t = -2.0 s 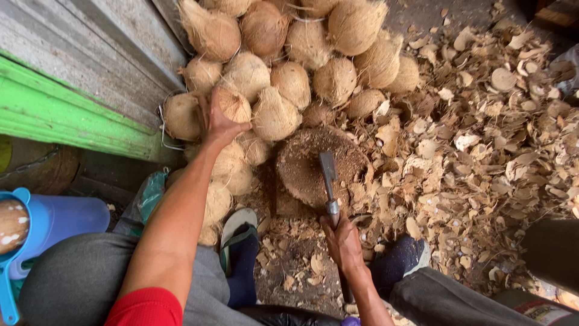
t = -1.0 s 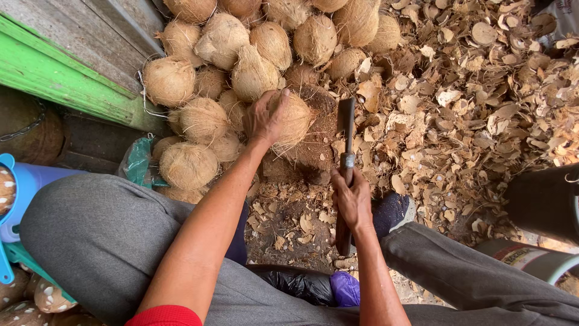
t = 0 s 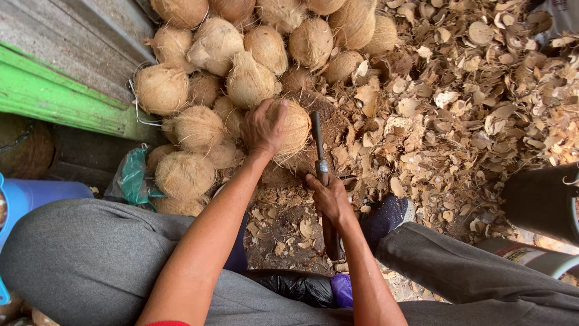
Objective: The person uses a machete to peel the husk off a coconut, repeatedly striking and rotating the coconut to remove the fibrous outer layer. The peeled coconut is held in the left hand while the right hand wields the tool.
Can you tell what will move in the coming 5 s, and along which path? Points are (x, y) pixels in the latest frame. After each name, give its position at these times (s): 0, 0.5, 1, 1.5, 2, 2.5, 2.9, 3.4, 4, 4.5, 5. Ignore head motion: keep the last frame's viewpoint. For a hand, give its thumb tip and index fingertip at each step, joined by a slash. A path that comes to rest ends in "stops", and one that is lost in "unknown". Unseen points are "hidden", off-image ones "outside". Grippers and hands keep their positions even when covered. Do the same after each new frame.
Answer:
fibrous brown coconut: (284, 128) (286, 127) (289, 126) (291, 126) (293, 119) (291, 117) (302, 123) (301, 125) (293, 127) stops
wooden-handled machete: (322, 168) (351, 153) (332, 161) (356, 156) (332, 161) (325, 153) (368, 146) (407, 148) (325, 167) (325, 179) (331, 170)
left hand: (285, 103)/(275, 103) (294, 107)/(282, 99) (292, 107)/(274, 104) (293, 101)/(281, 105) (293, 99)/(278, 103) (296, 101)/(278, 96) (308, 102)/(274, 97) (298, 100)/(272, 104) (305, 106)/(282, 106) (290, 91)/(286, 105) (294, 96)/(283, 109)
right hand: (310, 179)/(317, 191) (332, 159)/(334, 178) (316, 174)/(323, 185) (338, 164)/(342, 175) (316, 164)/(320, 182) (310, 172)/(312, 184) (344, 157)/(348, 176) (361, 156)/(360, 177) (315, 174)/(319, 184) (311, 181)/(318, 197) (315, 176)/(317, 187)

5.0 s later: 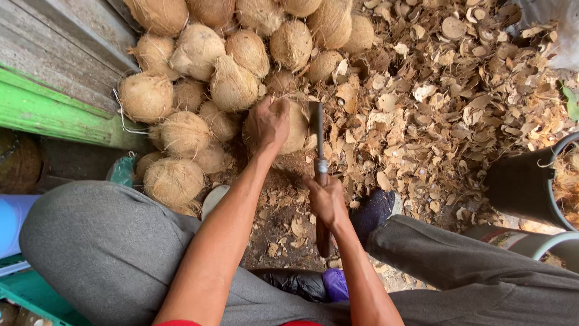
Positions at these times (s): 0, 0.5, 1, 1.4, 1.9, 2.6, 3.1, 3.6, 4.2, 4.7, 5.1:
fibrous brown coconut: (284, 126) (279, 128) (282, 129) (275, 130) (276, 137) (280, 137) (283, 132) (283, 129) (265, 123) stops
wooden-handled machete: (321, 167) (336, 153) (346, 157) (338, 147) (326, 148) (322, 143) stops
strip of coconut husk: hidden (311, 138) (311, 138) (311, 138) (311, 138) (300, 162) (295, 169) (300, 166) (329, 166) (513, 125) hidden
left hand: (282, 97)/(272, 110) (282, 108)/(273, 111) (279, 105)/(266, 108) (268, 111)/(263, 119) (276, 115)/(276, 116) (298, 128)/(270, 110) (308, 129)/(272, 107) (309, 126)/(273, 97) (285, 111)/(251, 95) (280, 116)/(250, 95) (279, 117)/(247, 96)
right hand: (306, 173)/(309, 184) (316, 161)/(322, 176) (319, 162)/(321, 180) (323, 159)/(331, 170) (318, 149)/(332, 138) (297, 170)/(303, 167) (281, 171)/(292, 177) (290, 174)/(302, 175) (329, 171)/(345, 161) (511, 152)/(499, 158) unknown

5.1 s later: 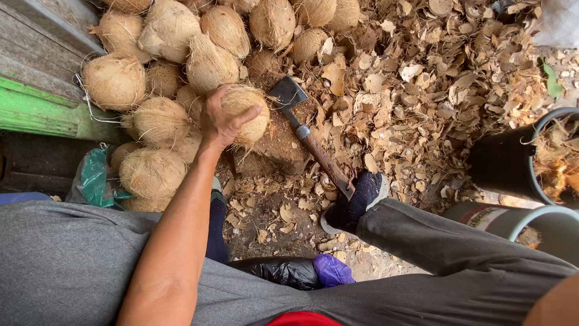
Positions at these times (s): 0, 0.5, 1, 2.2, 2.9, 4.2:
fibrous brown coconut: (242, 115) (248, 115) (257, 123) (255, 119) (264, 123) (259, 127)
wooden-handled machete: (302, 132) (302, 132) (302, 132) (302, 132) (339, 125) (299, 163)
left hand: (256, 111)/(222, 88) (265, 109)/(231, 87) (270, 120)/(251, 92) (277, 108)/(240, 92) (256, 99)/(254, 105) (260, 104)/(249, 105)

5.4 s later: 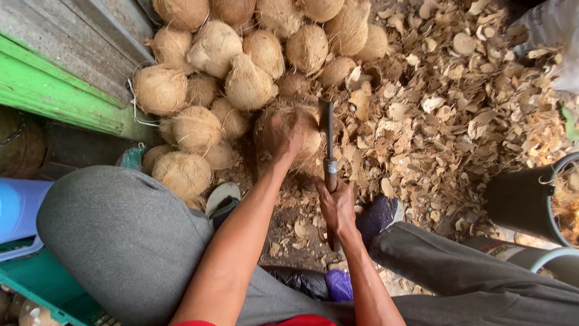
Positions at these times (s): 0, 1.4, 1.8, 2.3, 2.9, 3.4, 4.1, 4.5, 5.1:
wooden-handled machete: (331, 167) (330, 168) (355, 162) (352, 168) (354, 164) (382, 164) (339, 162) (340, 163) (351, 160)
left hand: (302, 109)/(288, 116) (297, 108)/(290, 117) (298, 110)/(289, 116) (300, 113)/(289, 114) (299, 105)/(290, 112) (301, 108)/(293, 115) (312, 115)/(298, 122) (303, 109)/(294, 106) (295, 104)/(292, 110)
right hand: (321, 179)/(326, 195) (319, 181)/(318, 194) (334, 175)/(338, 192) (330, 172)/(333, 187) (339, 174)/(341, 189) (347, 174)/(345, 193) (322, 176)/(324, 190) (327, 172)/(330, 179) (326, 169)/(331, 188)

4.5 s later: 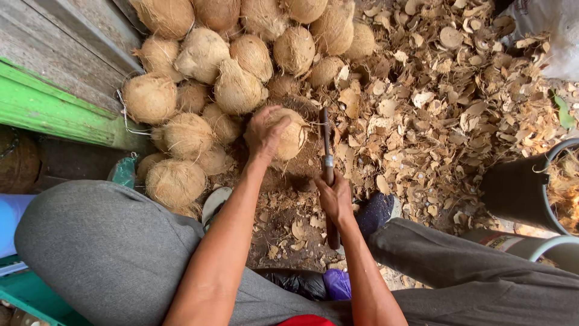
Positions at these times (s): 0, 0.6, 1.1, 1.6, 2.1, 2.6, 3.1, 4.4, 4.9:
wooden-handled machete: (328, 161) (338, 158) (321, 168) (320, 160) (317, 159) (316, 154) (316, 164) (320, 165) (329, 156)
left hand: (288, 110)/(280, 107) (281, 106)/(278, 111) (287, 111)/(279, 112) (289, 114)/(273, 101) (290, 108)/(283, 105) (291, 111)/(283, 107) (294, 110)/(282, 103) (285, 104)/(278, 106) (279, 91)/(281, 111)
right hand: (317, 172)/(320, 178) (313, 168)/(320, 186) (308, 167)/(318, 184) (310, 171)/(312, 186) (308, 164)/(317, 185) (306, 166)/(310, 183) (305, 171)/(315, 189) (308, 174)/(316, 190) (313, 165)/(320, 183)

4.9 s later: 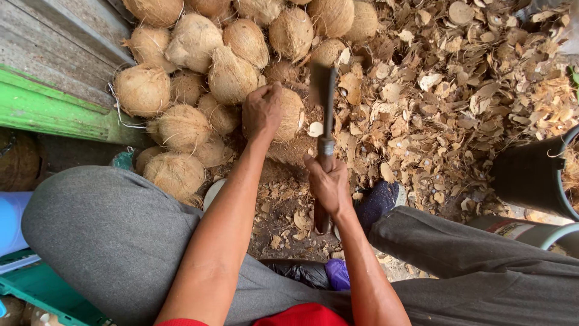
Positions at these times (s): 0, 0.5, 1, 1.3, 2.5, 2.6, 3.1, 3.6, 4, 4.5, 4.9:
fibrous brown coconut: (278, 114) (280, 112) (275, 115) (275, 122) (269, 118) (271, 122) stops
wooden-handled machete: (326, 147) (345, 138) (308, 149) (317, 148) (303, 155) (314, 153) (323, 154) (327, 149) (326, 146) (318, 157) (315, 149)
left hand: (274, 82)/(277, 103) (275, 84)/(277, 105) (273, 87)/(276, 106) (274, 91)/(274, 110) (268, 90)/(271, 105) (267, 90)/(271, 105) (271, 95)/(271, 107) (268, 90)/(269, 108) (268, 92)/(269, 111) (269, 95)/(269, 110) (261, 97)/(263, 105)
right hand: (309, 156)/(318, 174) (312, 151)/(315, 169) (301, 158)/(307, 175) (303, 160)/(311, 177) (299, 163)/(302, 178) (297, 162)/(302, 176) (300, 161)/(305, 178) (313, 155)/(317, 168) (306, 158)/(311, 175) (298, 161)/(304, 176) (304, 163)/(309, 170)

